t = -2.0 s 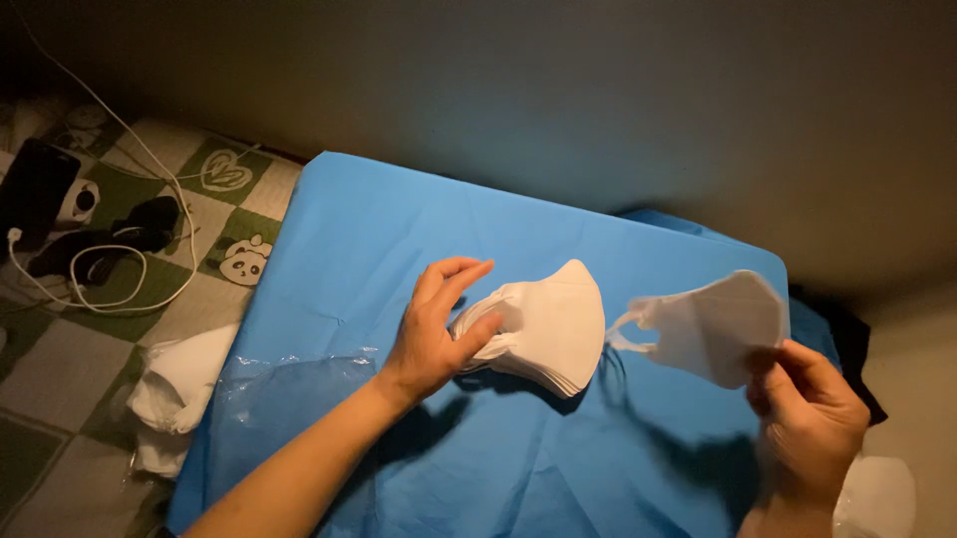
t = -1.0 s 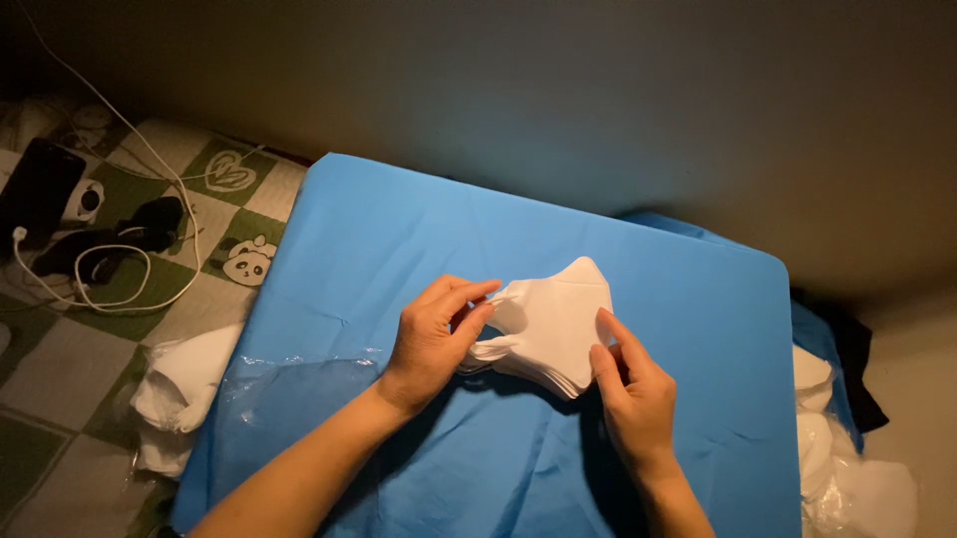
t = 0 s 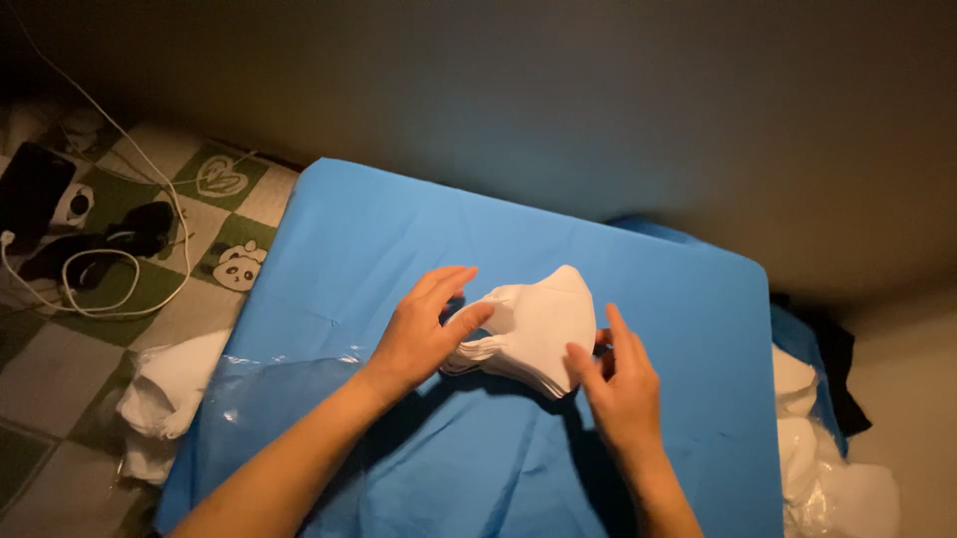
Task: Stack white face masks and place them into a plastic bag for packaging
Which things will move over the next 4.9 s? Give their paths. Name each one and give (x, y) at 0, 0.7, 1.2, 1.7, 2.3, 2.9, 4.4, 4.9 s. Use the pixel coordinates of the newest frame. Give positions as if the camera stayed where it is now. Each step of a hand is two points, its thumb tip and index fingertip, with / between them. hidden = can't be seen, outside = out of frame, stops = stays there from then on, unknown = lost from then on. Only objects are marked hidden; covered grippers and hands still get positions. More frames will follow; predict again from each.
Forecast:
stack of white face masks: (537, 335) (525, 340) (577, 327) (549, 329) (547, 323) (545, 321) (576, 397) (388, 520)
clear plastic bag: (284, 427) (284, 427) (284, 427) (284, 427) (284, 427) (284, 427) (284, 427) (337, 397)
left hand: (487, 308)/(475, 273) (533, 322)/(505, 311) (548, 336)/(569, 275) (546, 330)/(564, 305) (545, 330)/(553, 315) (549, 333)/(555, 304) (558, 311)/(565, 239) (513, 242)/(530, 226)
right hand: (573, 352)/(608, 309) (552, 364)/(584, 309) (568, 367)/(631, 303) (564, 361)/(612, 303) (563, 368)/(613, 301) (562, 372)/(611, 303) (627, 427)/(621, 389) outside/(423, 524)

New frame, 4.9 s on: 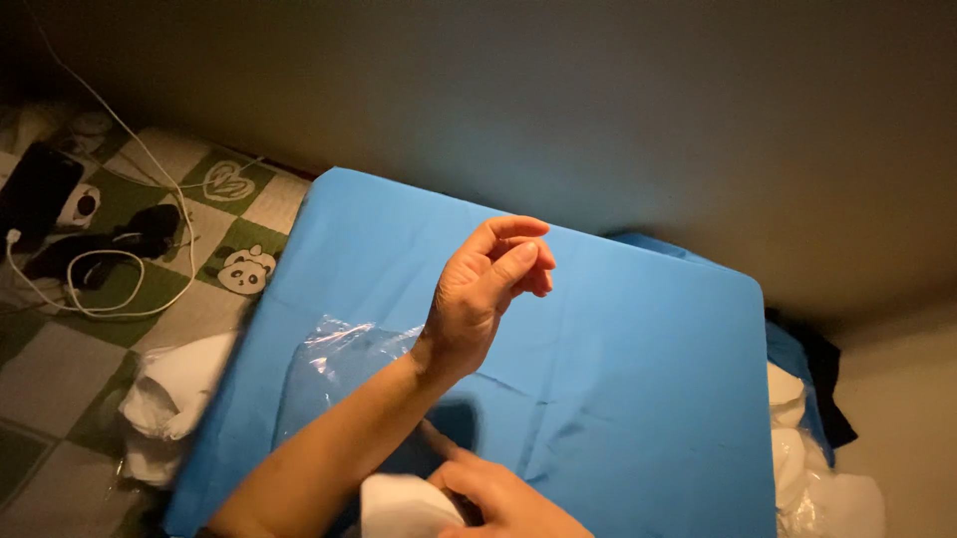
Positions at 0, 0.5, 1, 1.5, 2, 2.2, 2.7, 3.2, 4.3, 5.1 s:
stack of white face masks: (407, 511) (440, 504) (503, 500) (502, 493) (413, 506) (456, 433) (498, 394) (498, 394) (502, 374) (497, 363)
clear plastic bag: (351, 396) (408, 391) (473, 344) (507, 286) (523, 300) (526, 299) (522, 286) (515, 283) (526, 274) (516, 276)
left hand: (528, 250)/(543, 236) (400, 350)/(415, 335) (447, 409)/(457, 345) (461, 318)/(485, 281) (486, 333)/(495, 300) (491, 319)/(488, 283) (488, 325)/(498, 306) (487, 308)/(492, 296) (476, 320)/(437, 251) (496, 349)/(450, 263)
right hand: (430, 534)/(435, 519) (469, 519)/(468, 487) (541, 498)/(530, 458) (544, 495)/(541, 466) (462, 515)/(452, 474) (502, 419)/(498, 386) (535, 391)/(534, 338) (533, 392)/(515, 354) (538, 365)/(534, 335) (538, 363)/(534, 332)

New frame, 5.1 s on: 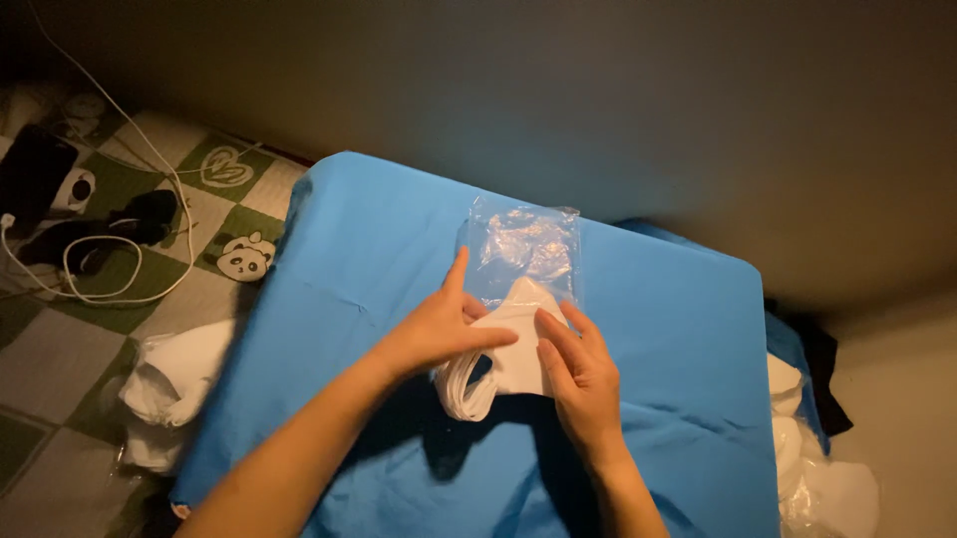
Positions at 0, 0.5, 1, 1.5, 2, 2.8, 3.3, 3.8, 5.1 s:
stack of white face masks: (505, 347) (494, 334) (491, 327) (491, 328) (500, 323) (509, 306) (512, 274) (512, 261) (539, 272)
clear plastic bag: (523, 262) (511, 252) (499, 260) (499, 265) (511, 256) (518, 249) (512, 254) (511, 258) (533, 278)
left hand: (506, 333)/(458, 248) (479, 326)/(446, 249) (478, 320)/(441, 250) (494, 315)/(445, 260) (469, 300)/(465, 270) (481, 317)/(480, 265) (494, 336)/(492, 261) (483, 346)/(461, 242) (491, 311)/(517, 260)
right hand: (546, 347)/(542, 317) (522, 399)/(526, 313) (519, 358)/(506, 308) (521, 345)/(498, 301) (535, 340)/(516, 293) (533, 337)/(516, 275) (524, 307)/(503, 256) (503, 301)/(480, 227) (543, 325)/(557, 292)

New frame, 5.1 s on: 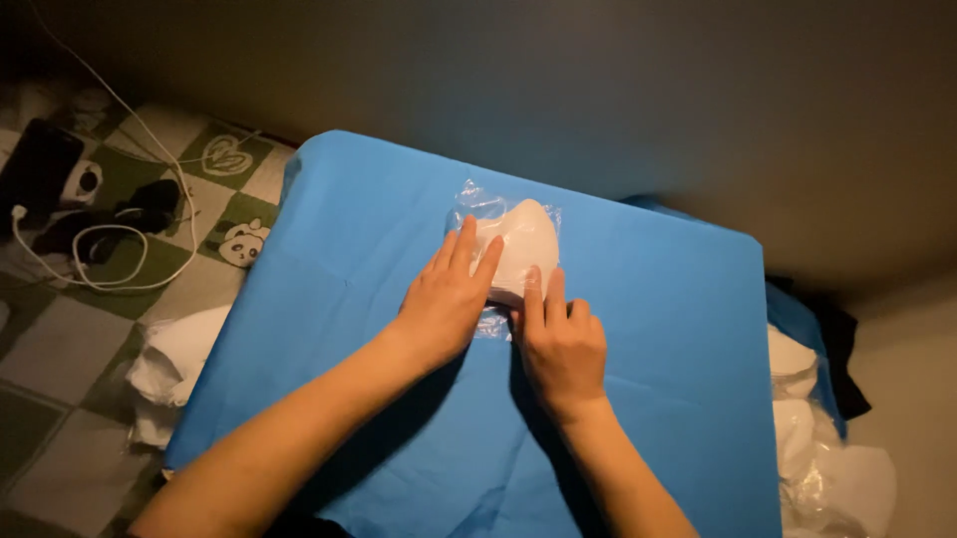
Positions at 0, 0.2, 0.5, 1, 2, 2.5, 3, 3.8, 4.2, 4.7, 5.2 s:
stack of white face masks: (517, 253) (517, 251) (523, 251) (526, 252) (524, 267) (527, 271) (530, 270) (523, 287) (527, 286) (530, 293) (530, 293)
clear plastic bag: (511, 259) (511, 259) (519, 258) (524, 253) (522, 275) (524, 279) (526, 279) (521, 301) (523, 299) (524, 304) (527, 306)
left hand: (472, 294)/(495, 241) (481, 306)/(494, 235) (478, 276)/(482, 229) (494, 307)/(506, 292) (476, 310)/(488, 255) (463, 277)/(503, 242) (502, 289)/(528, 256) (482, 333)/(493, 279) (479, 336)/(487, 289) (470, 328)/(472, 323) (468, 343)/(474, 333)
right hand: (519, 306)/(534, 272) (538, 296)/(536, 270) (540, 294)/(543, 276) (533, 300)/(525, 280) (453, 372)/(469, 330) (436, 403)/(463, 347) (441, 417)/(463, 358) (532, 393)/(547, 351) (565, 355)/(552, 322) (530, 416)/(520, 387) (557, 400)/(544, 386)

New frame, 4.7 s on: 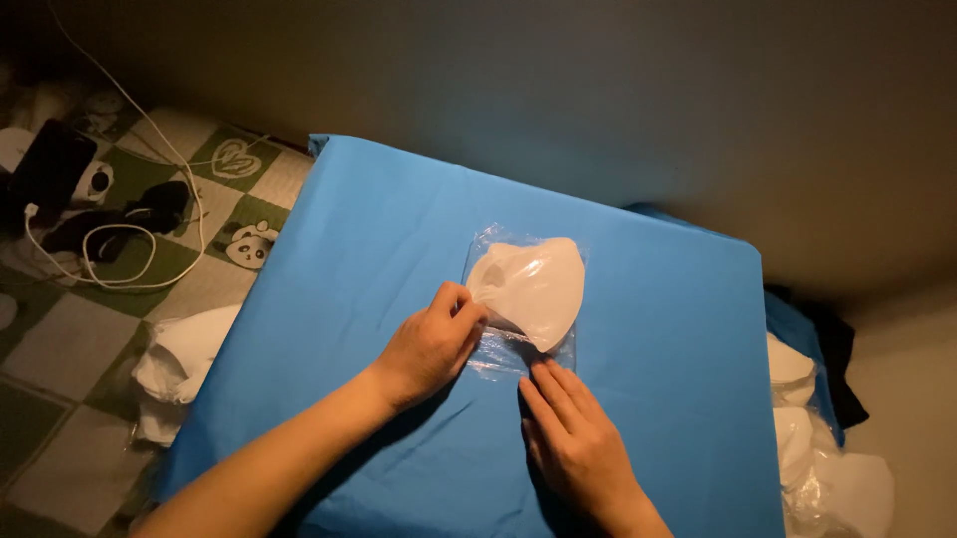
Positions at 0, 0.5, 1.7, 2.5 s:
stack of white face masks: (531, 290) (531, 290) (532, 293) (461, 343)
clear plastic bag: (526, 302) (530, 304) (529, 297) (462, 349)
left hand: (473, 325)/(475, 321) (471, 339)/(477, 330) (480, 317)/(464, 292) (406, 382)/(424, 340)
right hand: (531, 412)/(522, 382) (557, 396)/(546, 382) (559, 337)/(568, 337) (521, 377)/(553, 301)

